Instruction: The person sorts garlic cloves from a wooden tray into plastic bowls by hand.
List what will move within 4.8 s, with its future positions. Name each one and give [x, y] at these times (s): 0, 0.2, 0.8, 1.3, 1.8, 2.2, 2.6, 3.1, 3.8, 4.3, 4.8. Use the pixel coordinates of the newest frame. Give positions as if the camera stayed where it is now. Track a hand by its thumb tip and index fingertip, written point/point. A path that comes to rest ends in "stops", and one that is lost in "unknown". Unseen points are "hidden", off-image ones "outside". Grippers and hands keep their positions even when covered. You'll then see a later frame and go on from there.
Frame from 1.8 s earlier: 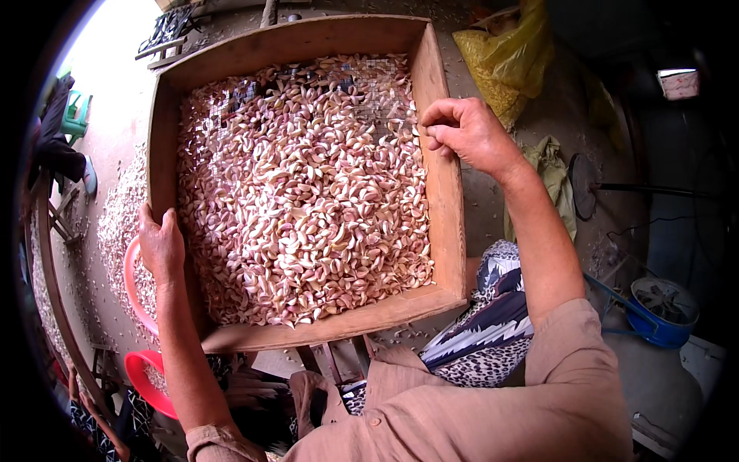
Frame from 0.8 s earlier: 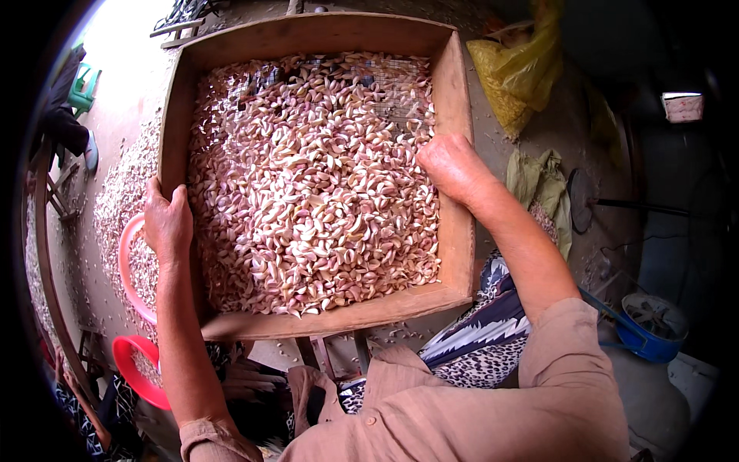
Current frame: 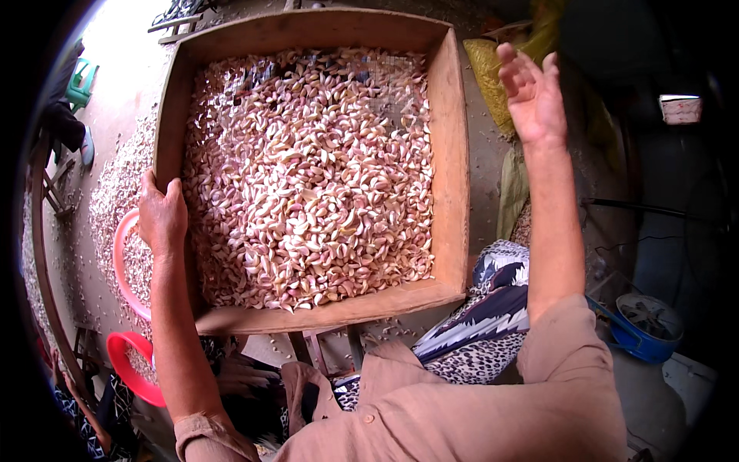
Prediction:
right hand: [529, 55]/[509, 50] [428, 145]/[422, 142] [424, 177]/[425, 181] [533, 61]/[522, 54] [431, 204]/[425, 199] [415, 254]/[397, 251] [338, 307]/[314, 303] [302, 296]/[281, 293] [393, 157]/[384, 139] [398, 239]/[400, 225] [329, 256]/[317, 245]

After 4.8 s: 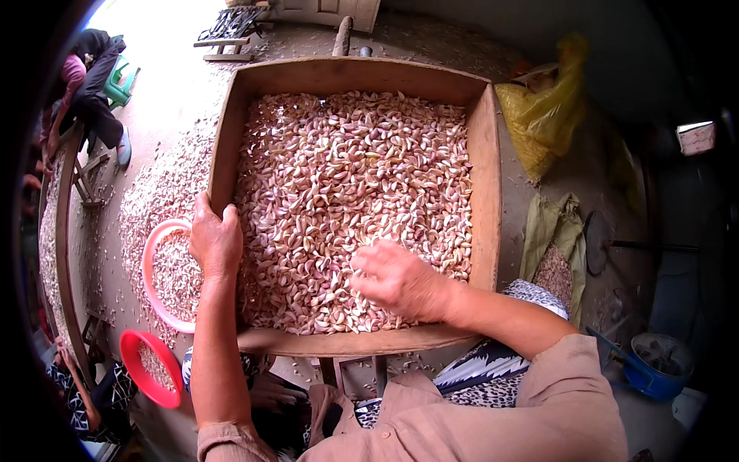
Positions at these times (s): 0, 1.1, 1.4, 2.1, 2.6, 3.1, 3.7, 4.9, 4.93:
pale garlic clove: hidden hidden hidden [418, 175] [420, 180] [443, 174] hidden hidden hidden
right hand: [370, 291]/[360, 280] [415, 174]/[406, 162] [418, 175]/[414, 170] [418, 179]/[416, 172] [423, 175]/[419, 177] [449, 181]/[444, 176] [454, 228]/[449, 224] [452, 241]/[451, 235] [452, 238]/[452, 231]

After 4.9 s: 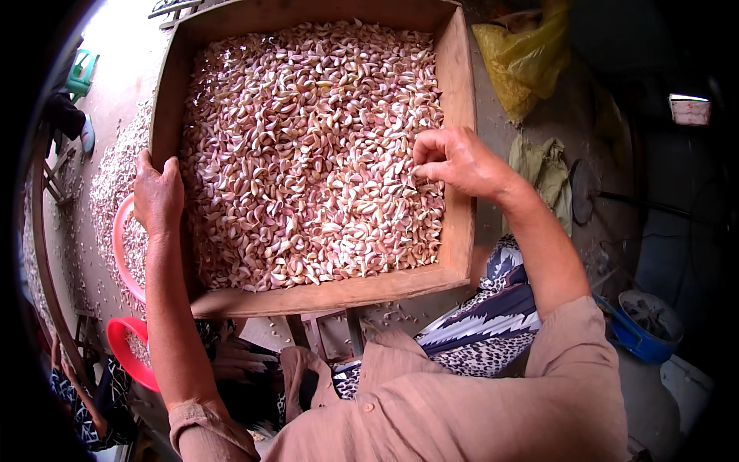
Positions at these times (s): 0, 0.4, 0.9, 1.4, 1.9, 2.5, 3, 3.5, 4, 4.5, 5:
wooden sieve tray: [313, 152] [310, 157] [304, 156] [301, 160] [302, 159] [298, 148] [293, 137] [299, 142] stops
left hand: [169, 160]/[150, 151] [170, 160]/[154, 152] [171, 159]/[153, 151] [173, 157]/[153, 148] [171, 160]/[154, 152] [172, 161]/[155, 156] [170, 151]/[159, 153] [174, 146]/[162, 151] [171, 148]/[160, 151] stops
right hand: [423, 171]/[422, 164] [416, 209]/[408, 201] [349, 232]/[356, 227] [355, 233]/[352, 227] [484, 38]/[470, 27] [321, 286]/[309, 280] [263, 279]/[244, 276] [300, 144]/[294, 130] [357, 249]/[363, 236] [311, 251]/[313, 242] [284, 251]/[266, 211]

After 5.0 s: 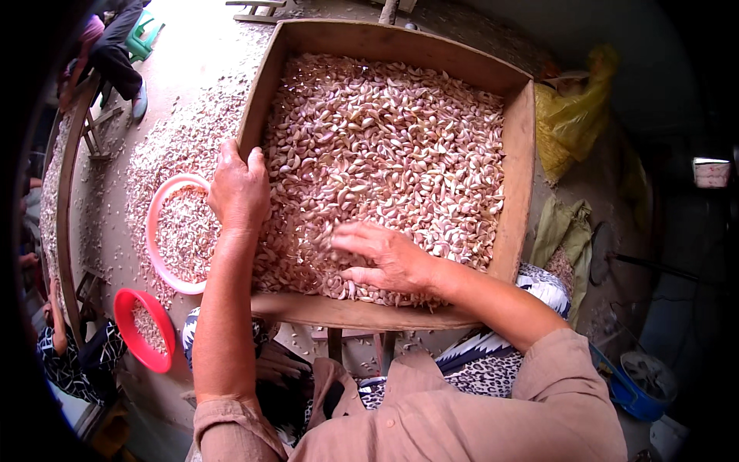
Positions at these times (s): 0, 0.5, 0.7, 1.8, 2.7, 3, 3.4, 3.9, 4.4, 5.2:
right hand: [351, 269]/[340, 229] [392, 178]/[389, 169] [394, 178]/[393, 171] [405, 239]/[404, 235] [573, 132]/[570, 124] [497, 167]/[492, 162] [459, 179]/[456, 173] [446, 182]/[445, 172] [441, 177]/[438, 172] [371, 310]/[346, 277]

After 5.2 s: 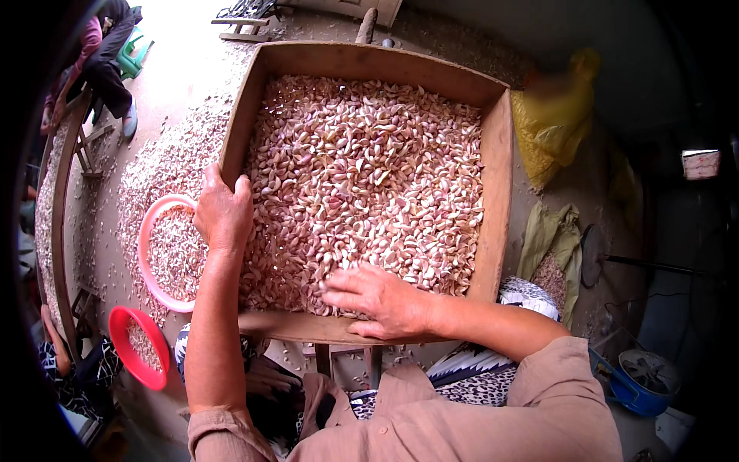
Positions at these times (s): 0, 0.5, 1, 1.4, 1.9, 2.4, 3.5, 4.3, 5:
pale garlic clove: hidden hidden hidden [408, 207] [406, 208] [533, 71] hidden hidden hidden
right hand: [355, 325]/[329, 294] [373, 273]/[387, 271] [370, 308]/[372, 301] [416, 215]/[418, 212] [417, 210]/[421, 206] [523, 128]/[519, 116] [395, 272]/[352, 258] [358, 311]/[358, 308] [359, 271]/[359, 266]

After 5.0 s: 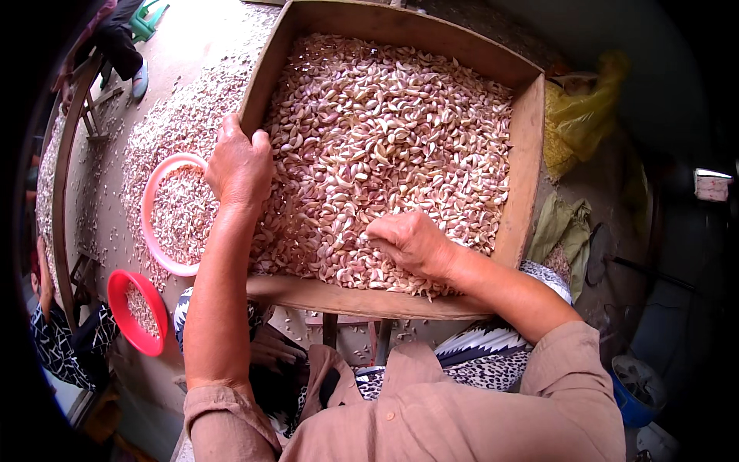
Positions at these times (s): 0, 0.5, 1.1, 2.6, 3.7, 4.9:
pale garlic clove: [366, 236] [426, 170] hidden hidden hidden hidden
right hand: [377, 239]/[377, 234] [428, 177]/[433, 169] [432, 181]/[420, 167] [465, 240]/[464, 234] [445, 193]/[443, 187] [498, 160]/[494, 157]

